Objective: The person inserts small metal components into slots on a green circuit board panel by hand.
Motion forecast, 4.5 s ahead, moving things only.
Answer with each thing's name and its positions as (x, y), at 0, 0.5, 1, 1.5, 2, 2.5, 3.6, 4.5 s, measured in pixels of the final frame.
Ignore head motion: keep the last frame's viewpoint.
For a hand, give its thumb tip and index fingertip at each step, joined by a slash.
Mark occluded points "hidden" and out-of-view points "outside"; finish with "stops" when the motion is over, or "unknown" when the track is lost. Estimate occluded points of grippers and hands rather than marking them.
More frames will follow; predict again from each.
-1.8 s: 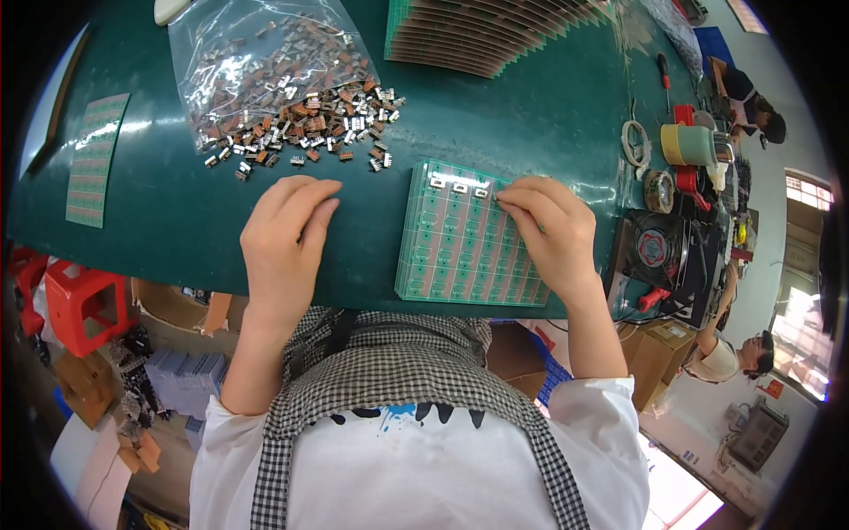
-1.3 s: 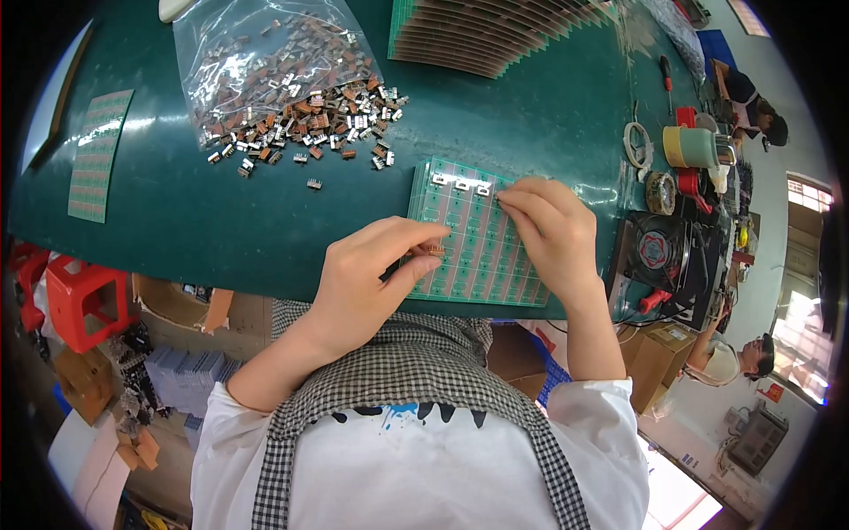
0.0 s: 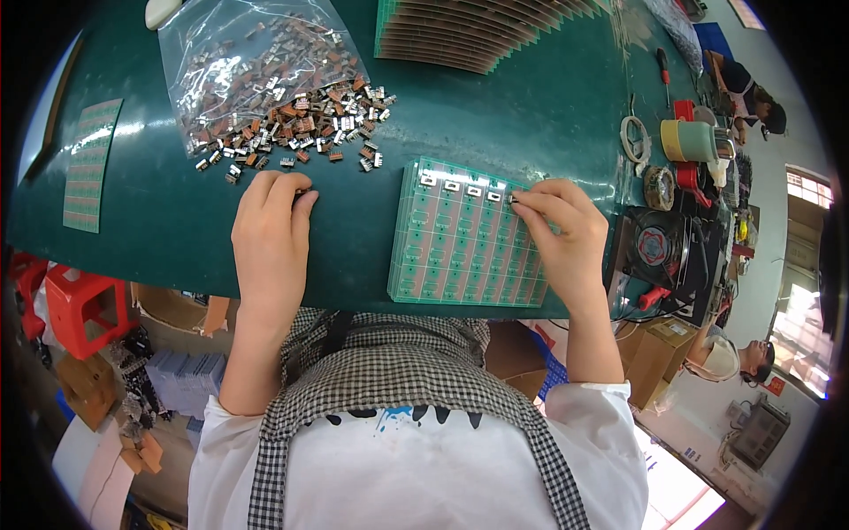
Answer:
small metal slide switch: (302, 191) (432, 256) (492, 224) (531, 203) (528, 205) (527, 203) (532, 214) (532, 214)
small metal slide switch: (365, 164) (365, 164) (365, 164) (374, 173) (384, 181) (445, 253) (545, 208) (546, 218)
left hand: (305, 195)/(300, 187) (429, 271)/(450, 229) (453, 298)/(487, 257) (360, 177)/(367, 156) (379, 198)/(390, 164) (437, 266)/(459, 230) (334, 166)/(341, 144) (459, 272)/(470, 252)
right hand: (521, 207)/(520, 194) (516, 226)/(523, 190) (485, 269)/(480, 240) (535, 209)/(540, 192) (533, 213)/(535, 197) (527, 210)/(528, 187) (553, 217)/(553, 195) (482, 283)/(481, 250)

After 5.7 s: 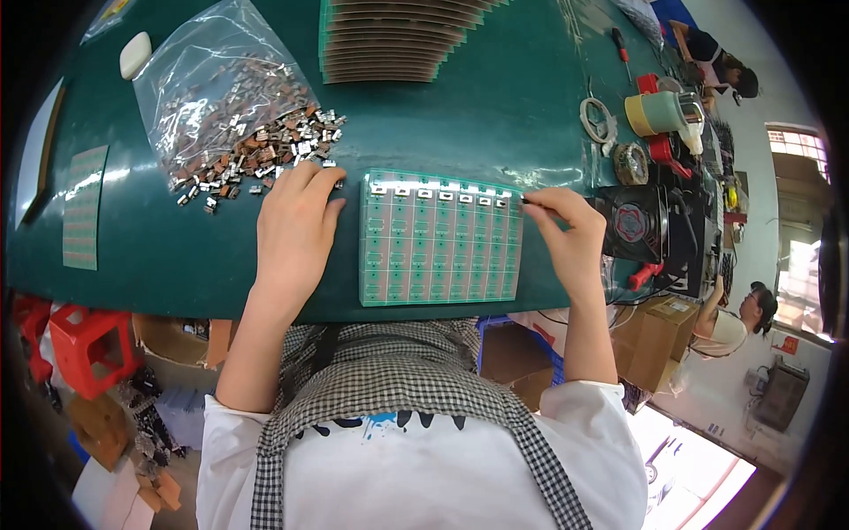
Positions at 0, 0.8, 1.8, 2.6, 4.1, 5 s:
small metal slide switch: hidden hidden hidden (421, 287) (373, 221) (377, 221)
left hand: (338, 199)/(338, 174) (349, 192)/(349, 173) (443, 297)/(457, 266) (408, 289)/(417, 243) (268, 215)/(249, 203) (266, 208)/(249, 201)
right hand: (531, 208)/(532, 195) (536, 215)/(534, 196) (460, 279)/(462, 256) (433, 285)/(428, 265) (399, 225)/(393, 214) (415, 234)/(386, 206)

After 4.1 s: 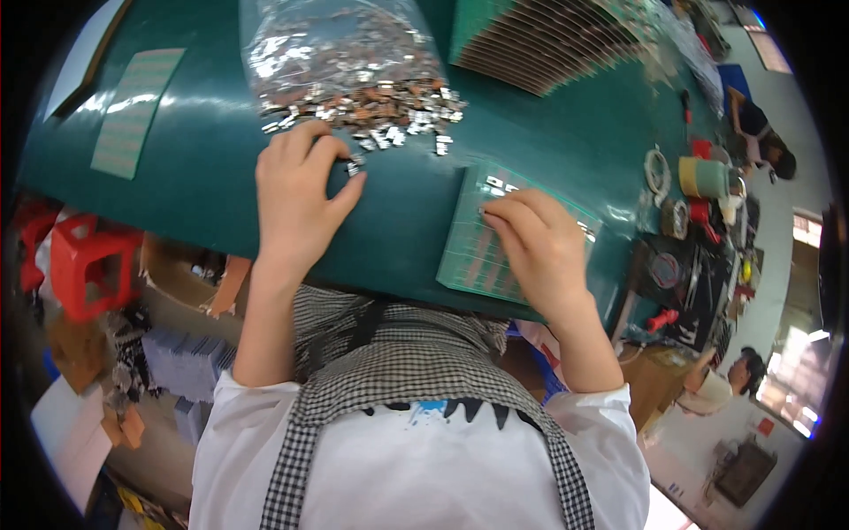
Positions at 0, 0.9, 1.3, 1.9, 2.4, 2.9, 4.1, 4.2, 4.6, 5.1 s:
small metal slide switch: hidden hidden (336, 145) (472, 269) (490, 242) (503, 221) stops
small metal slide switch: hidden hidden hidden hidden hidden hidden (347, 148) (346, 152) (471, 253) (493, 287)
left hand: (359, 173)/(345, 155) (360, 166)/(346, 153) (340, 153)/(330, 142) (461, 275)/(479, 239) (448, 251)/(450, 208) (381, 177)/(383, 158) (335, 160)/(325, 140) (343, 158)/(336, 141) (460, 258)/(470, 237) (482, 292)/(515, 247)
right hand: (496, 223)/(496, 211) (504, 235)/(492, 202) (605, 248)/(615, 225) (502, 279)/(497, 257) (506, 281)/(508, 265) (515, 228)/(514, 218) (531, 235)/(536, 226) (527, 236)/(532, 227) (527, 246)/(534, 228) (496, 295)/(497, 276)

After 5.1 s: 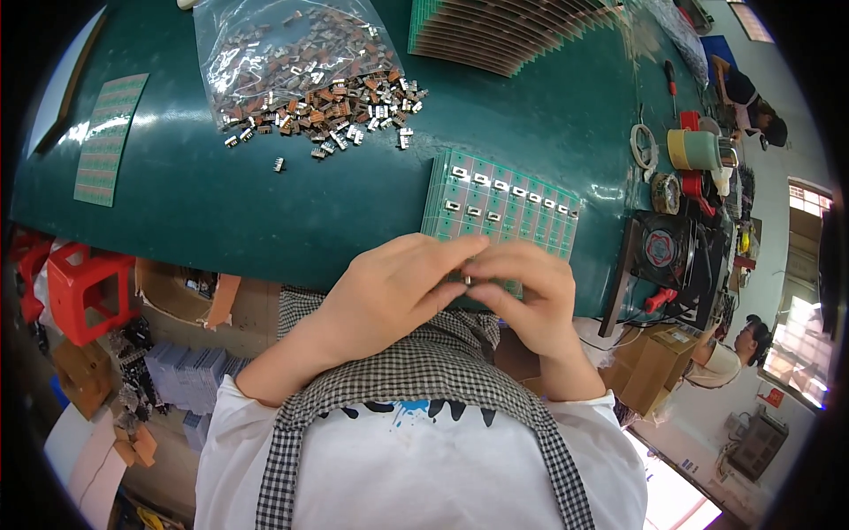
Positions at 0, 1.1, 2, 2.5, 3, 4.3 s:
small metal slide switch: (467, 280) (511, 221) stops
small metal slide switch: (279, 164) (443, 254) (528, 226) stops
small metal slide switch: hidden hidden hidden (336, 159) (401, 206) (539, 230)
left hand: (454, 287)/(481, 237) (436, 261)/(458, 223) (335, 160)/(315, 124) (330, 166)/(329, 147) (392, 218)/(395, 165) (402, 229)/(403, 213)
right hand: (470, 288)/(467, 269) (496, 258)/(499, 235) (530, 236)/(535, 224) (530, 233)/(533, 222) (529, 244)/(538, 219) (545, 238)/(547, 227)

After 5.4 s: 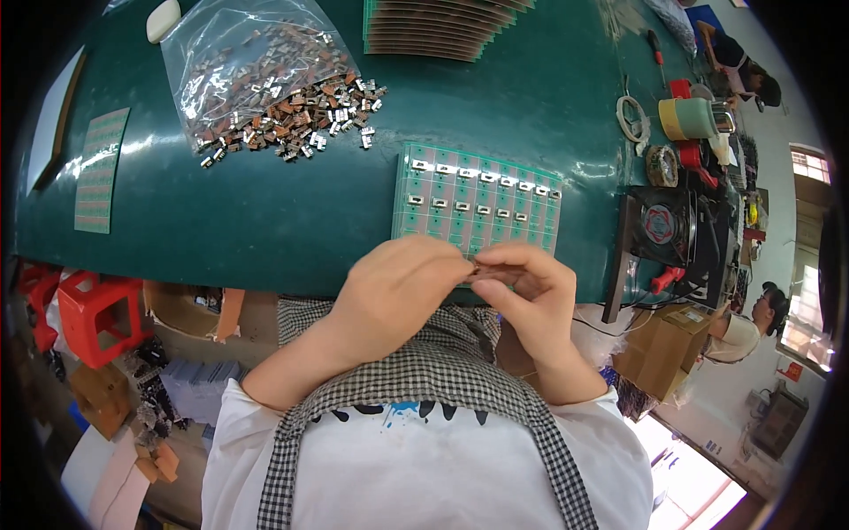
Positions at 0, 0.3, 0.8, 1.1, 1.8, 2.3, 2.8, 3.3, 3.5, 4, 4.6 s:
small metal slide switch: (474, 270) (540, 221) stops
small metal slide switch: hidden hidden (351, 135) (431, 213) (477, 268) (556, 215) (548, 220) stops
small metal slide switch: hidden hidden hidden hidden hidden hidden (325, 138) (360, 179) (404, 240) (417, 274) (417, 233)
left hand: (449, 281)/(457, 261) (397, 183)/(383, 163) (353, 146)/(346, 135) (425, 223)/(429, 203) (465, 272)/(471, 256) (353, 141)/(352, 109) (330, 139)/(323, 129) (350, 189)/(350, 170) (399, 253)/(402, 226) (410, 286)/(412, 261) (319, 182)/(317, 163)
right hand: (472, 280)/(475, 256) (542, 235)/(541, 218) (542, 224)/(540, 202) (541, 224)/(541, 208) (529, 245)/(532, 227) (557, 224)/(563, 206) (553, 228)/(556, 207) (542, 223)/(543, 206) (554, 224)/(557, 202) (429, 277)/(418, 240) (432, 238)/(421, 220)

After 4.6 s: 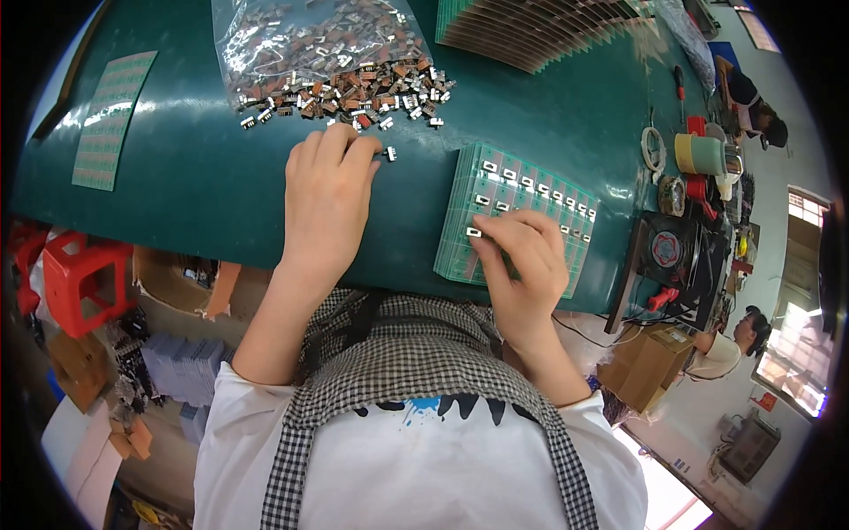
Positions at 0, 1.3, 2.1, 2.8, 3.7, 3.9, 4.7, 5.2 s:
small metal slide switch: hidden (489, 280) (489, 238) stops
small metal slide switch: (390, 154) (390, 154) (394, 155) (436, 215) (509, 243) stops
small metal slide switch: hidden hidden hidden hidden (347, 143) (351, 148) (463, 240) (471, 231)
left hand: (370, 165)/(372, 144) (469, 286)/(494, 232) (392, 165)/(394, 139) (420, 222)/(433, 178) (349, 151)/(343, 128) (351, 154)/(347, 139) (457, 252)/(472, 223) (466, 240)/(482, 214)
right hand: (481, 238)/(480, 220) (487, 293)/(492, 255) (500, 254)/(497, 234) (503, 244)/(502, 229) (520, 251)/(521, 238) stops

